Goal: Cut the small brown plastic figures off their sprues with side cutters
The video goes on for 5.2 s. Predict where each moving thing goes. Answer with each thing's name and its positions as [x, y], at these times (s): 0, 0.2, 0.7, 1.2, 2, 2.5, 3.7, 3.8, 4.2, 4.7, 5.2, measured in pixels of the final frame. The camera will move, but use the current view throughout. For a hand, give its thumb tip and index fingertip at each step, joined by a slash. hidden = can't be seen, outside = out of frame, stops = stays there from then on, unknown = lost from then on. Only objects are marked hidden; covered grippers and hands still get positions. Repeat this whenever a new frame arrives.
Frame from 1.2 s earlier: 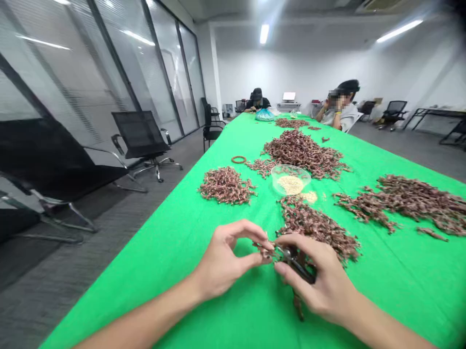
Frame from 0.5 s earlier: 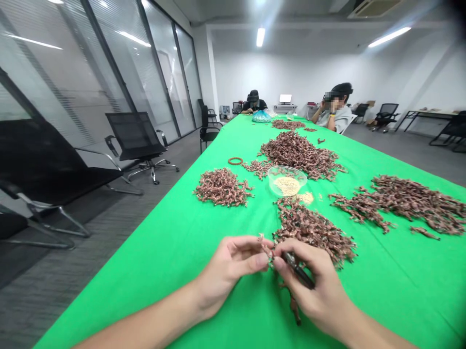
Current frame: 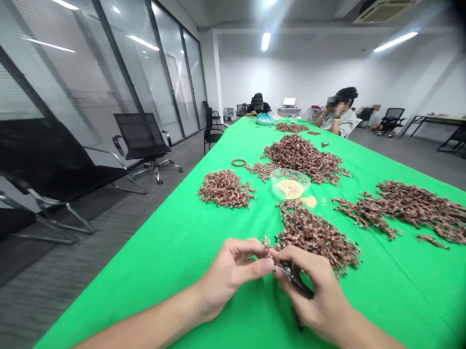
black-handled side cutters: [295, 277] [293, 273] [297, 266] [296, 266] [293, 257] [293, 262] [292, 266] [292, 266] [294, 264] [290, 267] [292, 261]
small brown plastic figure: [268, 250] [263, 246] [266, 250] [266, 250] [262, 245] [262, 247] [260, 258] [260, 258] [262, 257] [265, 260] [256, 250]
left hand: [276, 265]/[280, 258] [271, 264]/[274, 254] [271, 265]/[275, 262] [273, 267]/[276, 267] [270, 259]/[272, 252] [273, 263]/[272, 257] [264, 251]/[275, 269] [263, 251]/[273, 265] [265, 262]/[273, 261] [275, 281]/[266, 257] [270, 264]/[267, 241]
right hand: [281, 276]/[276, 272] [282, 281]/[281, 265] [289, 269]/[292, 247] [289, 268]/[292, 246] [287, 259]/[285, 254] [287, 264]/[289, 245] [285, 266]/[291, 251] [285, 265]/[291, 250] [287, 263]/[292, 249] [282, 267]/[290, 254] [286, 261]/[290, 246]

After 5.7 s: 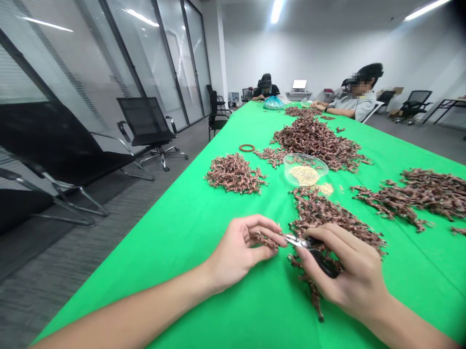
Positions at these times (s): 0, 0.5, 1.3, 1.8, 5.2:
black-handled side cutters: [310, 249] [303, 257] [320, 240] [333, 222] [340, 215]
small brown plastic figure: [267, 240] [271, 250] [242, 203] hidden hidden
left hand: [286, 251]/[282, 233] [268, 255]/[290, 241] [250, 208]/[252, 195] [254, 179]/[253, 166] unknown
right hand: [303, 252]/[305, 237] [296, 259]/[294, 247] [310, 244]/[309, 230] [320, 223]/[320, 215] [327, 215]/[326, 210]

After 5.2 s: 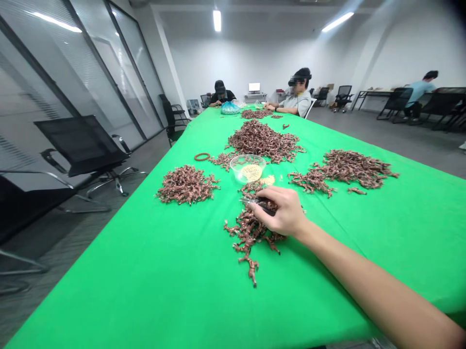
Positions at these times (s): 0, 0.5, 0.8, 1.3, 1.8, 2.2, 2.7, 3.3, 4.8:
black-handled side cutters: [263, 205] [263, 205] [262, 205] [262, 207] [264, 206] [277, 194] [263, 210] [249, 227] [243, 245]
small brown plastic figure: [232, 230] [232, 230] [232, 230] [232, 230] [232, 230] [232, 230] [219, 230] [216, 228] [222, 246]
right hand: [252, 207]/[255, 203] [251, 209]/[254, 204] [252, 210]/[254, 204] [251, 212]/[254, 206] [252, 209]/[254, 204] [263, 191]/[265, 195] [251, 212]/[253, 209] [242, 234]/[241, 225] [238, 250]/[237, 236]

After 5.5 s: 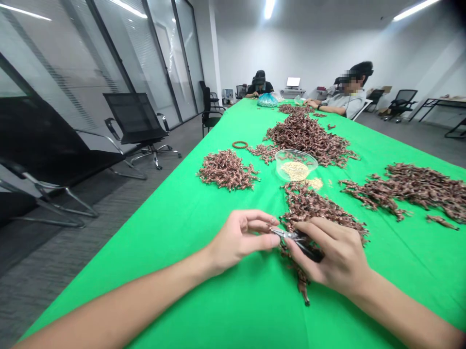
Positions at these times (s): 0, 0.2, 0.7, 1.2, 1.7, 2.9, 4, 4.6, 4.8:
black-handled side cutters: [299, 241] [302, 238] [295, 239] [294, 239] [293, 232] [302, 237] [301, 243] stops
small brown plastic figure: [272, 230] [275, 223] [271, 221] [270, 220] [269, 221] [275, 229] [273, 227] [270, 229] [272, 231]
left hand: [284, 246]/[281, 228] [283, 237]/[282, 220] [283, 239]/[273, 216] [281, 238]/[274, 215] [282, 236]/[278, 229] [284, 241]/[286, 240] [286, 243]/[282, 237] [283, 241]/[280, 229] [285, 245]/[277, 231]
right hand: [290, 244]/[294, 230] [293, 240]/[295, 230] [287, 242]/[292, 259] [288, 239]/[301, 266] [291, 236]/[296, 257] [295, 239]/[300, 225] [292, 242]/[301, 229] stops

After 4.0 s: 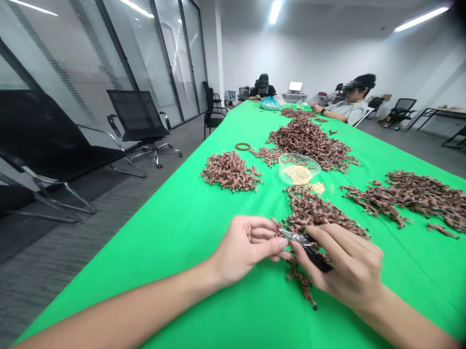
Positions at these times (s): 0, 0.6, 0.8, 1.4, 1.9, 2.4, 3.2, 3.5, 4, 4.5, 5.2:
black-handled side cutters: [306, 246] [306, 246] [307, 248] [310, 238] [311, 234] [308, 242] [338, 224] [327, 224] [315, 232] [310, 239] [309, 239]
small brown plastic figure: [280, 230] [278, 231] [280, 234] [264, 230] [245, 200] [236, 197] [222, 191] stops
small brown plastic figure: [289, 256] [289, 256] [289, 256] [289, 256] [289, 256] [289, 256] [289, 256] [287, 258] [278, 235] [284, 238] [280, 230]
left hand: [292, 246]/[287, 240] [289, 243]/[285, 232] [291, 247]/[282, 233] [286, 241]/[280, 225] [251, 210]/[253, 196] [234, 188]/[226, 169] [273, 246]/[278, 229] [290, 268]/[289, 260] [288, 236]/[287, 235] [296, 257]/[288, 237] [289, 234]/[285, 227]
right hand: [297, 245]/[307, 233] [298, 245]/[306, 232] [296, 247]/[305, 233] [302, 241]/[304, 227] [302, 237]/[304, 226] [298, 244]/[298, 228] [316, 217]/[317, 218] [309, 221]/[311, 219] [300, 234]/[302, 228] [297, 240]/[300, 234] [297, 240]/[300, 232]

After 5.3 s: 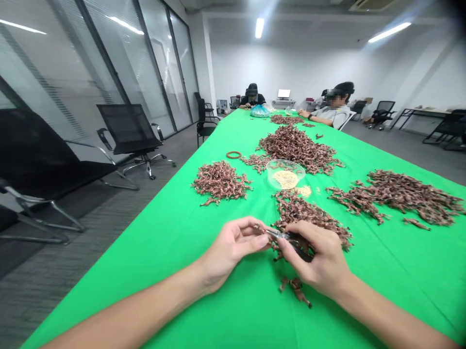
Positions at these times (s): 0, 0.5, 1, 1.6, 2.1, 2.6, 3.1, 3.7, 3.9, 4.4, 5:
black-handled side cutters: [292, 241] [292, 243] [295, 241] [294, 243] [294, 243] [295, 250] [295, 253] [290, 253] [291, 251] [295, 244] [294, 254]
small brown plastic figure: [265, 236] [267, 236] [260, 229] [260, 231] [260, 231] [266, 244] [264, 249] [263, 237] [264, 237] [260, 229] [261, 235]
left hand: [272, 240]/[270, 232] [272, 240]/[272, 234] [271, 238]/[267, 230] [272, 241]/[270, 233] [271, 241]/[269, 233] [269, 239]/[275, 245] [270, 241]/[275, 250] [270, 250]/[274, 238] [268, 251]/[275, 240] [268, 242]/[271, 233] [271, 251]/[275, 243]
right hand: [282, 244]/[284, 237] [280, 245]/[282, 241] [280, 241]/[281, 245] [280, 243]/[281, 249] [281, 245]/[282, 248] [287, 248]/[294, 234] [288, 252]/[293, 240] [284, 252]/[286, 239] [279, 251]/[283, 252] [287, 246]/[288, 237] [286, 253]/[291, 239]

